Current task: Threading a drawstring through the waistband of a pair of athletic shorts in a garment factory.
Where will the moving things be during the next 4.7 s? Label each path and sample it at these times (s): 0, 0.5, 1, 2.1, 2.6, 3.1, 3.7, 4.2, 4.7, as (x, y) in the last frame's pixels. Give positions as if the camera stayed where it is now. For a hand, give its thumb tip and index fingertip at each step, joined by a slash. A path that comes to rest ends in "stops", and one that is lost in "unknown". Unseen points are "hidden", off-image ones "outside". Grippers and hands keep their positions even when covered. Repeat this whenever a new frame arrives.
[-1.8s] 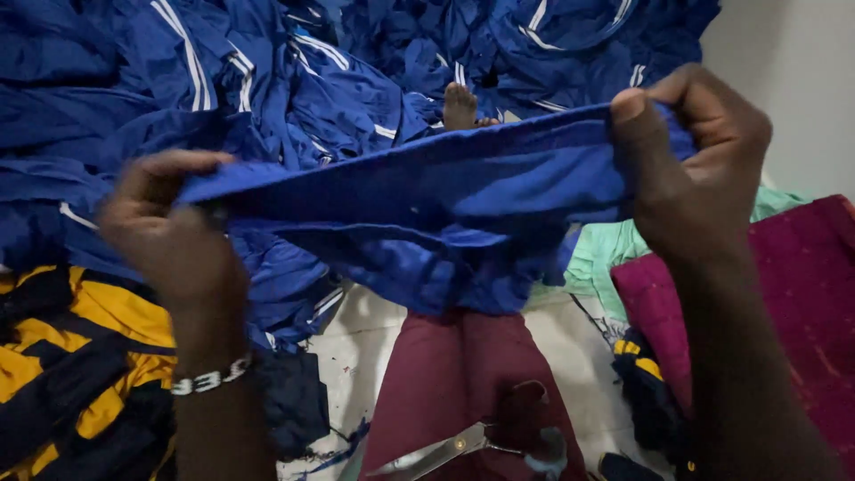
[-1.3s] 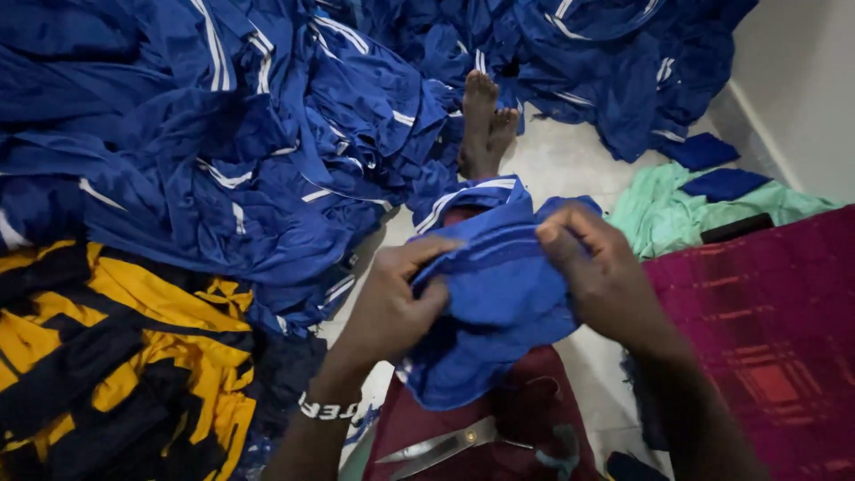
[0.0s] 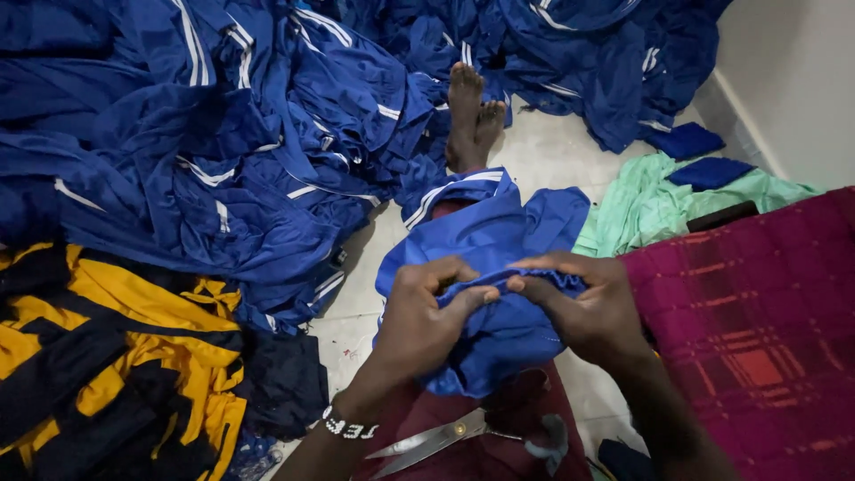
blue athletic shorts with white stripes: (489, 274) (485, 275) (478, 278) (473, 279) (472, 281) (473, 276) (468, 277) (462, 277) (461, 289)
left hand: (493, 295)/(485, 301) (474, 292)/(475, 298) (455, 290)/(454, 298) (460, 302)/(461, 307) (445, 278)/(441, 301) (460, 304)/(461, 314) (456, 313)/(453, 318) (451, 309)/(452, 322) (440, 311)/(445, 320)
right hand: (513, 281)/(513, 266) (511, 274)/(516, 264) (497, 274)/(506, 264) (494, 282)/(486, 275) (497, 267)/(490, 259) (493, 292)/(488, 295) (500, 301)/(499, 310) (472, 307)/(469, 295) (491, 307)/(491, 305)

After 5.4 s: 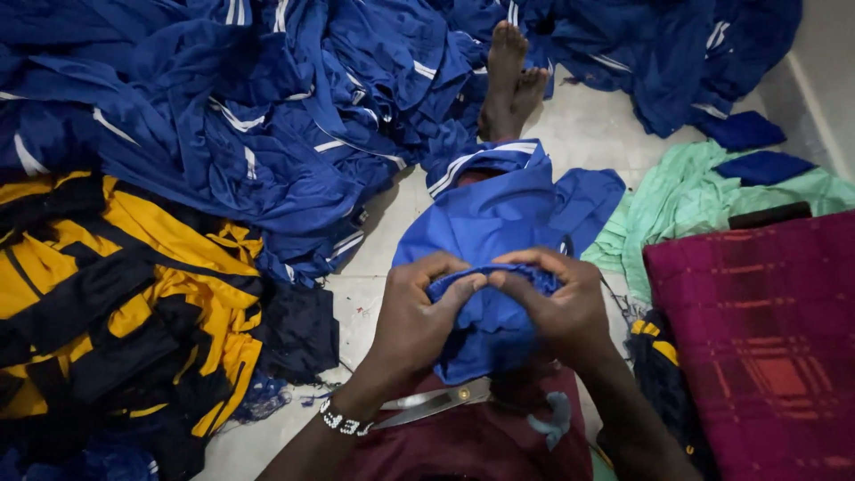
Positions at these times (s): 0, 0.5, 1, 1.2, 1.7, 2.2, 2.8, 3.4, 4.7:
blue athletic shorts with white stripes: (494, 247) (491, 240) (496, 251) (498, 245) (490, 245) (496, 248) (500, 255) (478, 272) (532, 257)
left hand: (481, 279)/(479, 281) (486, 276)/(484, 281) (444, 283)/(470, 271) (486, 276)/(491, 286) (508, 269)/(492, 278) (491, 255)/(460, 310) (475, 251)/(452, 308) (379, 269)/(407, 280) (498, 284)/(504, 278)
right hand: (490, 281)/(494, 265) (492, 262)/(504, 242) (529, 239)/(537, 236) (523, 244)/(531, 240) (531, 240)/(487, 251) (534, 244)/(545, 254) (535, 231)/(526, 261) (650, 232)/(632, 224) (561, 205)/(520, 158)

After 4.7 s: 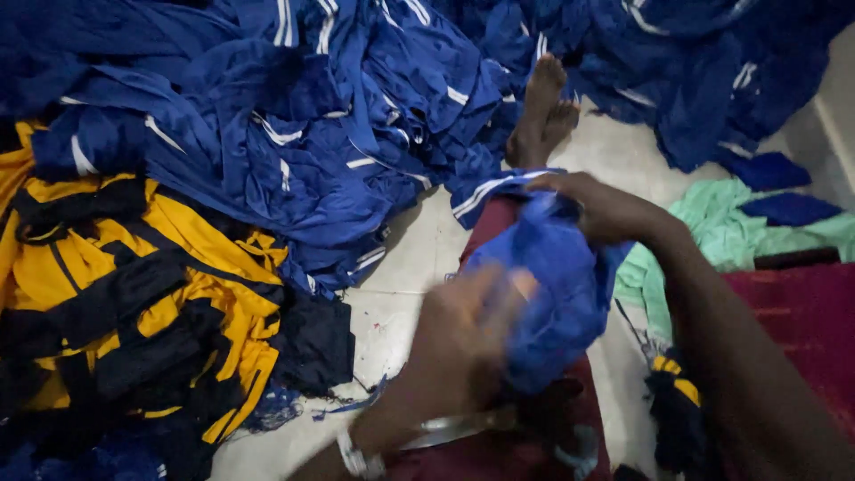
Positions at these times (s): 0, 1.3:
blue athletic shorts with white stripes: (550, 281) (624, 162)
left hand: (522, 305)/(527, 299) (545, 210)/(520, 148)
right hand: (577, 231)/(538, 185) (732, 30)/(775, 11)

